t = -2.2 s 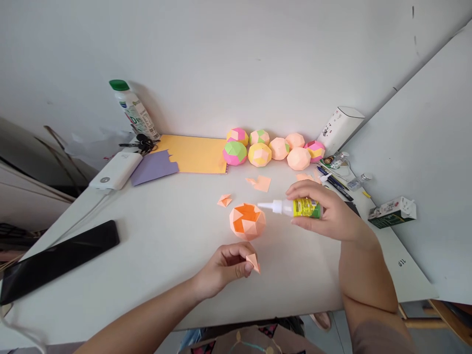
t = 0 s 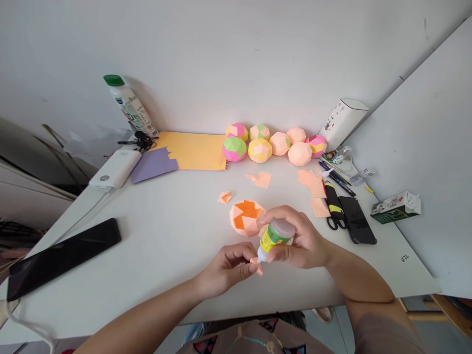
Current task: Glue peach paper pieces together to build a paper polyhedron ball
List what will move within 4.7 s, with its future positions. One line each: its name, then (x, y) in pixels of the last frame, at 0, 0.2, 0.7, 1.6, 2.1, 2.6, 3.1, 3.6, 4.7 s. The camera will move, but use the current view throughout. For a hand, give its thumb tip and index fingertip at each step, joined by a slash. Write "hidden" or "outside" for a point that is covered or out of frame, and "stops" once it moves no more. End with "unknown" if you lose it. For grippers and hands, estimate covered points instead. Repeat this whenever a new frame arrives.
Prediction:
small glue bottle with yellow-green label: (274, 237) (271, 236) (272, 235) (272, 228) (271, 231) (274, 233) (284, 209) (279, 213) (271, 204)
small folded peach paper piece: (257, 265) (257, 267) (257, 266) (256, 264) (255, 263) (254, 258) (227, 231) (237, 248) (240, 243)
unfinished open peach paper ball: (247, 217) (247, 217) (247, 217) (247, 217) (247, 217) (247, 217) (247, 217) (244, 220) (258, 228)
left hand: (259, 266)/(260, 273) (259, 266)/(260, 273) (258, 265)/(260, 272) (255, 263)/(259, 270) (256, 262)/(259, 269) (254, 260)/(258, 267) (226, 234)/(230, 241) (235, 250)/(242, 256) (237, 240)/(241, 244)
right hand: (267, 263)/(264, 225) (267, 262)/(265, 224) (266, 262)/(264, 227) (267, 245)/(264, 216) (266, 251)/(264, 217) (269, 254)/(265, 220) (281, 211)/(282, 193) (273, 218)/(275, 196) (276, 185)/(271, 188)

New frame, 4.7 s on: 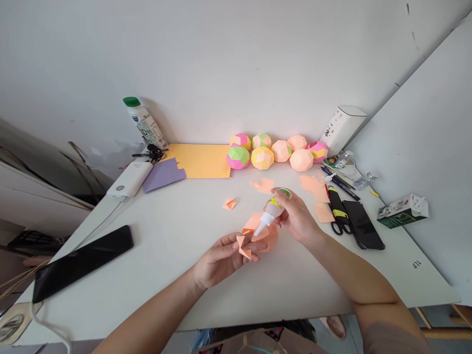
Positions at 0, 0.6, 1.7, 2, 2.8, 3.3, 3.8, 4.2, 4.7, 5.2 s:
small glue bottle with yellow-green label: (272, 209) (274, 210) (271, 223) (271, 218) (273, 212) (273, 212) (270, 213) (272, 210) (285, 190) (285, 194)
right hand: (277, 190)/(273, 194) (271, 201)/(273, 196) (262, 236)/(266, 213) (264, 228)/(268, 207) (268, 215)/(270, 198) (269, 211)/(269, 198) (266, 207)/(266, 198) (274, 195)/(271, 193) (282, 185)/(296, 190) (284, 196)/(287, 194)

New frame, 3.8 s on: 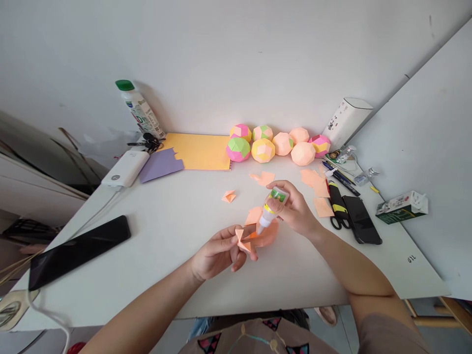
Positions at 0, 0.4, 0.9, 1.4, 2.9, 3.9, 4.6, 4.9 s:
small glue bottle with yellow-green label: (272, 206) (274, 203) (287, 183) (286, 187) (289, 192) stops
small folded peach paper piece: (243, 240) (242, 240) (242, 238) (242, 239) (247, 237) (256, 213) (256, 219) (264, 197)
unfinished open peach paper ball: (261, 228) (261, 228) (261, 227) (261, 228) (268, 239) (271, 242) (272, 241) (264, 229)
left hand: (241, 238)/(241, 246) (240, 237)/(241, 245) (241, 235)/(239, 244) (241, 236)/(242, 244) (247, 237)/(249, 245) (249, 228)/(256, 237) (250, 229)/(261, 238) (244, 220)/(262, 222)
right hand: (267, 199)/(267, 191) (277, 187)/(273, 186) (284, 178)/(298, 183) (284, 190)/(288, 188) (252, 244)/(258, 246) (261, 215)/(266, 220) (261, 218)/(268, 222) (265, 196)/(270, 203)

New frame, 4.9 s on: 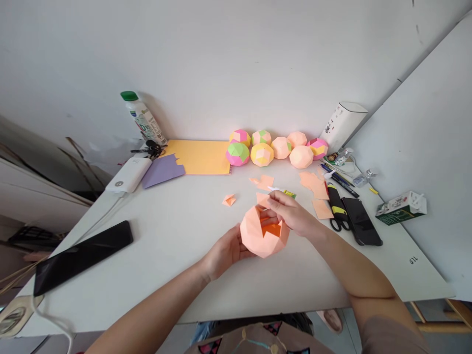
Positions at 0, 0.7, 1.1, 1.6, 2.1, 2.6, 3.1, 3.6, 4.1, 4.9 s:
small folded peach paper piece: (263, 200) (259, 205) (269, 203) (260, 217) (258, 220) (259, 209) (253, 213) (253, 211) (252, 215) (254, 220)
unfinished open peach paper ball: (263, 231) (242, 231) (245, 241) (242, 244) (242, 244) (232, 242) (230, 255) (229, 251) (227, 251) (222, 250)
left hand: (244, 223)/(262, 224) (219, 226)/(248, 210) (224, 229)/(251, 221) (221, 227)/(252, 224) (222, 227)/(254, 224) (208, 225)/(248, 219) (201, 241)/(253, 219) (201, 236)/(250, 218) (200, 236)/(251, 224) (191, 232)/(244, 225)
right hand: (263, 199)/(268, 206) (264, 206)/(260, 209) (272, 213)/(274, 216) (269, 225)/(270, 223) (268, 225)/(268, 227) (268, 213)/(270, 217) (258, 218)/(263, 221) (260, 218)/(262, 211) (261, 222)/(258, 222) (262, 220)/(261, 226)

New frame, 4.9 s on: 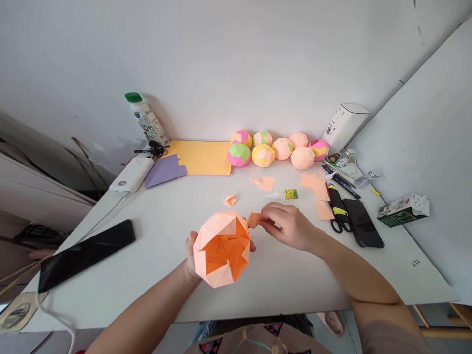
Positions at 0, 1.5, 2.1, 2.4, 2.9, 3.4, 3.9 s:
small folded peach paper piece: (254, 220) (259, 208) (256, 232) (253, 240) stops
unfinished open peach paper ball: (222, 250) (230, 247) (242, 241) (242, 242) stops
left hand: (192, 231)/(244, 225) (205, 229)/(249, 220) (223, 233)/(250, 222) (223, 232)/(254, 222) (226, 233)/(257, 225) stops
right hand: (262, 220)/(261, 226) (264, 213)/(263, 217) (263, 236)/(263, 234) (259, 242)/(261, 239) (257, 241)/(257, 242) stops

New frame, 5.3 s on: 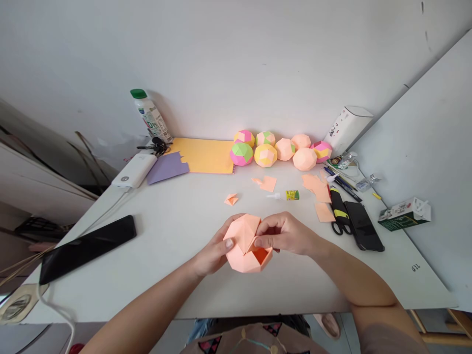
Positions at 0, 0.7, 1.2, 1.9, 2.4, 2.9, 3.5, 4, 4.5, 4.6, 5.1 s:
small folded peach paper piece: (251, 244) (250, 245) (250, 245) (255, 240) (260, 232) (258, 240) (262, 245) (260, 248) (256, 246) (254, 244) (251, 242)
unfinished open peach paper ball: (247, 244) (246, 241) (246, 241) (249, 240) (256, 241) (257, 247) (257, 252) (255, 253) stops
left hand: (234, 238)/(250, 218) (237, 239)/(246, 215) (237, 239)/(247, 217) (240, 238)/(248, 219) (252, 246)/(250, 216) (254, 241)/(258, 223) (259, 259)/(260, 247) (259, 259)/(261, 257) (257, 251)/(254, 258) (256, 250)/(253, 258) (252, 247)/(245, 255)
right hand: (254, 244)/(256, 244) (253, 244)/(257, 246) (251, 244)/(257, 246) (254, 235)/(259, 231) (259, 228)/(259, 225) (254, 228)/(251, 230) (254, 228)/(250, 232) (252, 229)/(249, 235) (259, 241)/(253, 245) (261, 244)/(258, 247) (260, 248)/(260, 248)

